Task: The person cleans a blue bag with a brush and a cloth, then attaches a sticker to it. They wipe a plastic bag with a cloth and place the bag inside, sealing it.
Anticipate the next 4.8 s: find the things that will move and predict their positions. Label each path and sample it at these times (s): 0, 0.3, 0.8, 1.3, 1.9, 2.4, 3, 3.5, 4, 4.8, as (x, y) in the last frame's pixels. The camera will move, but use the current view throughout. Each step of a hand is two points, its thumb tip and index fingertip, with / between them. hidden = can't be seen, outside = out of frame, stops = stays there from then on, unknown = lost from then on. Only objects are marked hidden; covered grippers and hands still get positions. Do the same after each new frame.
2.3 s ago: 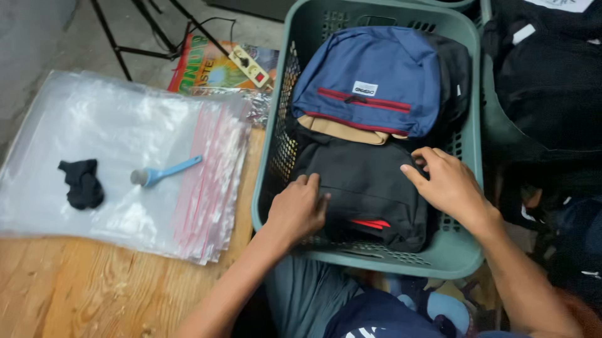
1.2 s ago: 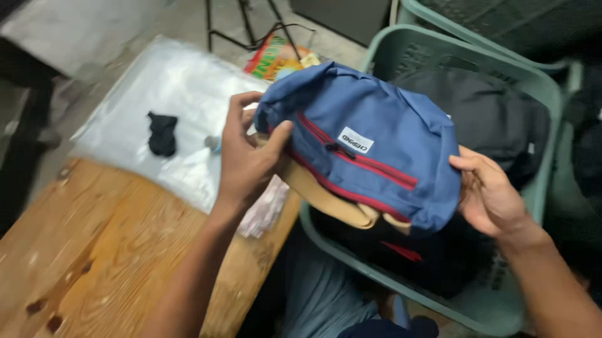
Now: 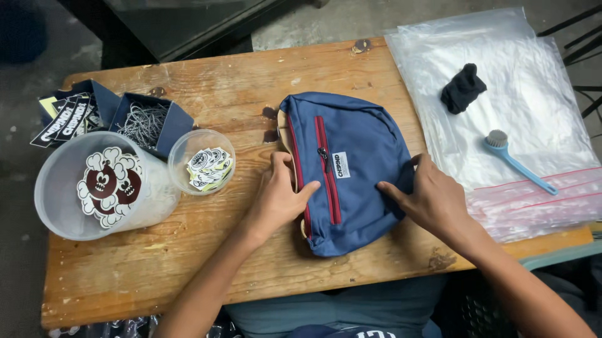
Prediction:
blue bag with red zippers: (344, 172) (350, 166) (353, 166) (351, 165) (347, 170) (345, 171) (345, 177) (347, 185) (363, 180) (347, 178)
light blue brush: (515, 162) (515, 162) (515, 162) (515, 162) (515, 162) (515, 162) (515, 162) (515, 162) (515, 162) (410, 147)
left hand: (316, 183)/(289, 159) (318, 164)/(309, 151) (312, 164)/(303, 154) (317, 174)/(310, 157) (310, 170)/(314, 174) (318, 171)/(310, 156) (312, 180)/(309, 162) (316, 192)/(316, 169) (319, 178)/(323, 138) (314, 167)/(300, 134)
right hand: (383, 183)/(417, 166) (388, 186)/(419, 172) (388, 186)/(420, 171) (385, 187)/(415, 171) (381, 188)/(411, 175) (382, 188)/(411, 176) (389, 190)/(412, 176) (390, 191)/(412, 180) (457, 186)/(476, 184) (413, 164)/(421, 143)

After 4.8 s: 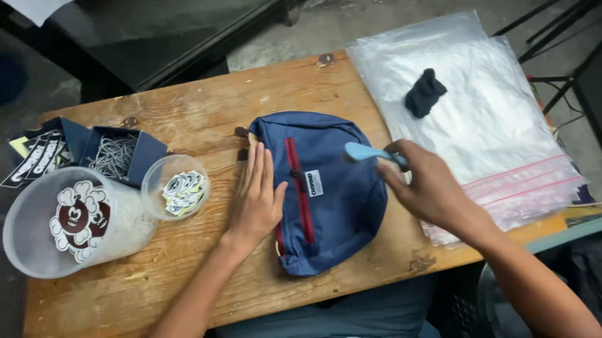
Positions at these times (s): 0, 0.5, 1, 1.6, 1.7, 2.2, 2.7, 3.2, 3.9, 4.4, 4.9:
light blue brush: (376, 154) (332, 174) (304, 163) (346, 132) (367, 138) (393, 213) (343, 218) (400, 193) (377, 222) (368, 241) (394, 185)
left hand: (287, 181)/(270, 151) (292, 192)/(279, 156) (289, 192)/(280, 162) (290, 195)/(286, 162) (289, 193)/(285, 162) (290, 194)/(288, 163) (299, 205)/(307, 184) (313, 239)/(319, 207) (339, 238)/(349, 205) (349, 267)/(348, 205) (346, 267)/(350, 206)
right hand: (380, 170)/(387, 149) (328, 192)/(341, 176) (306, 165)/(309, 159) (348, 137)/(349, 134) (371, 144)/(368, 139) (400, 221)/(395, 211) (347, 228)/(345, 217) (402, 204)/(403, 196) (370, 234)/(382, 220) (366, 242)/(380, 239) (394, 191)/(398, 183)

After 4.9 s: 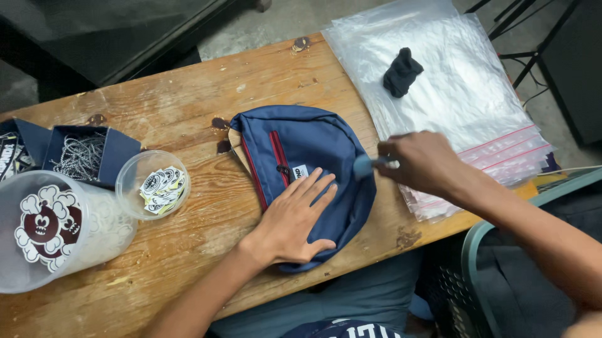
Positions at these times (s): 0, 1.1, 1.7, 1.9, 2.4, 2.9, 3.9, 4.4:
light blue brush: (378, 163) (318, 128) (339, 162) (322, 248) (320, 233) (378, 177) (294, 193) (282, 143)
left hand: (336, 248)/(337, 187) (297, 149)/(290, 117) (290, 171)/(292, 146) (283, 188)/(282, 155) (293, 198)/(281, 157) (305, 223)/(280, 158) (258, 183)/(262, 152) (262, 179)/(255, 147)
right hand: (379, 170)/(382, 161) (318, 136)/(320, 126) (345, 172)/(342, 161) (329, 255)/(322, 248) (333, 242)/(316, 234) (386, 190)/(386, 186) (299, 202)/(293, 195) (285, 149)/(280, 144)

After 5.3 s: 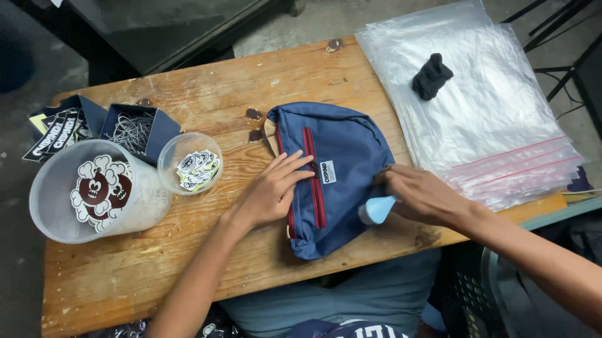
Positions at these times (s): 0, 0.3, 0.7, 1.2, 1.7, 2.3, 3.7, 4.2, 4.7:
blue bag with red zippers: (331, 178) (337, 159) (336, 153) (328, 170) (333, 172) (333, 172) (331, 181) stops
light blue brush: (388, 203) (439, 143) (415, 98) (365, 128) (306, 105) (321, 156) (395, 149) (364, 225) (396, 215)
left hand: (290, 186)/(314, 175) (310, 208)/(317, 181) (303, 135)/(287, 154) (291, 156)/(276, 164) (288, 157)/(279, 164) (287, 158)/(278, 166) (311, 174)/(319, 152) stops
right hand: (387, 202)/(390, 193) (408, 141)/(426, 144) (380, 129)/(412, 115) (362, 143)/(378, 132) (308, 111)/(307, 100) (329, 163)/(321, 156) (396, 158)/(394, 149) (370, 233)/(361, 226) (402, 226)/(393, 217)

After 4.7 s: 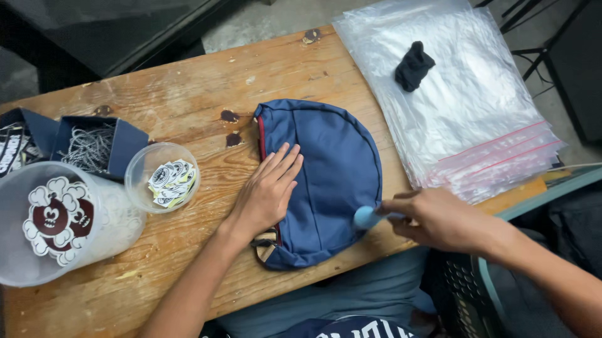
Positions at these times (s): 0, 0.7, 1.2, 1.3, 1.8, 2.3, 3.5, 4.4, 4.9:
light blue brush: (385, 215) (393, 158) (354, 145) (361, 115) (332, 232) (296, 146) (322, 100) (378, 242) (298, 78)
left hand: (295, 182)/(304, 157) (296, 183)/(303, 157) (296, 182)/(304, 156) (294, 182)/(303, 157) (278, 172)/(284, 148) (268, 168)/(268, 147) (295, 185)/(305, 159) stops
right hand: (392, 227)/(382, 218) (401, 168)/(393, 155) (360, 152)/(352, 141) (363, 120)/(356, 115) (337, 237)/(325, 229) (297, 155)/(293, 146) (330, 109)/(319, 98) (388, 253)/(373, 243) (296, 85)/(289, 74)

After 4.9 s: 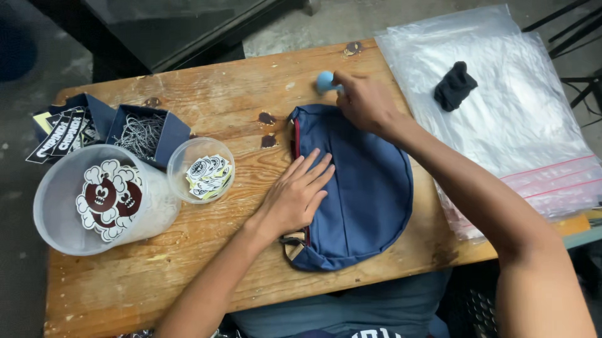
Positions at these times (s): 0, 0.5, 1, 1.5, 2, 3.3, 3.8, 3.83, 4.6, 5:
blue bag with red zippers: (348, 188) (351, 190) (355, 192) (354, 192) (352, 190) (349, 169) (346, 195) (346, 193) (353, 196) (354, 192)
light blue brush: (340, 87) (369, 264) (343, 255) (435, 209) (409, 149) (415, 116) (391, 164) (395, 159) (402, 152) (487, 145)
left hand: (326, 192)/(337, 167) (328, 189)/(338, 166) (319, 186)/(334, 164) (335, 200)/(342, 170) (335, 200)/(342, 169) (236, 171)/(251, 161) (329, 193)/(327, 153) (328, 192)/(326, 153) (340, 192)/(331, 155) (435, 194)/(440, 174)
right hand: (337, 94)/(331, 83) (379, 277)/(362, 258) (351, 266)/(342, 257) (439, 224)/(436, 209) (412, 159)/(407, 142) (393, 163)/(401, 143) (374, 187)/(390, 176) (379, 182)/(394, 175) (404, 162)/(408, 161) (499, 163)/(493, 148)

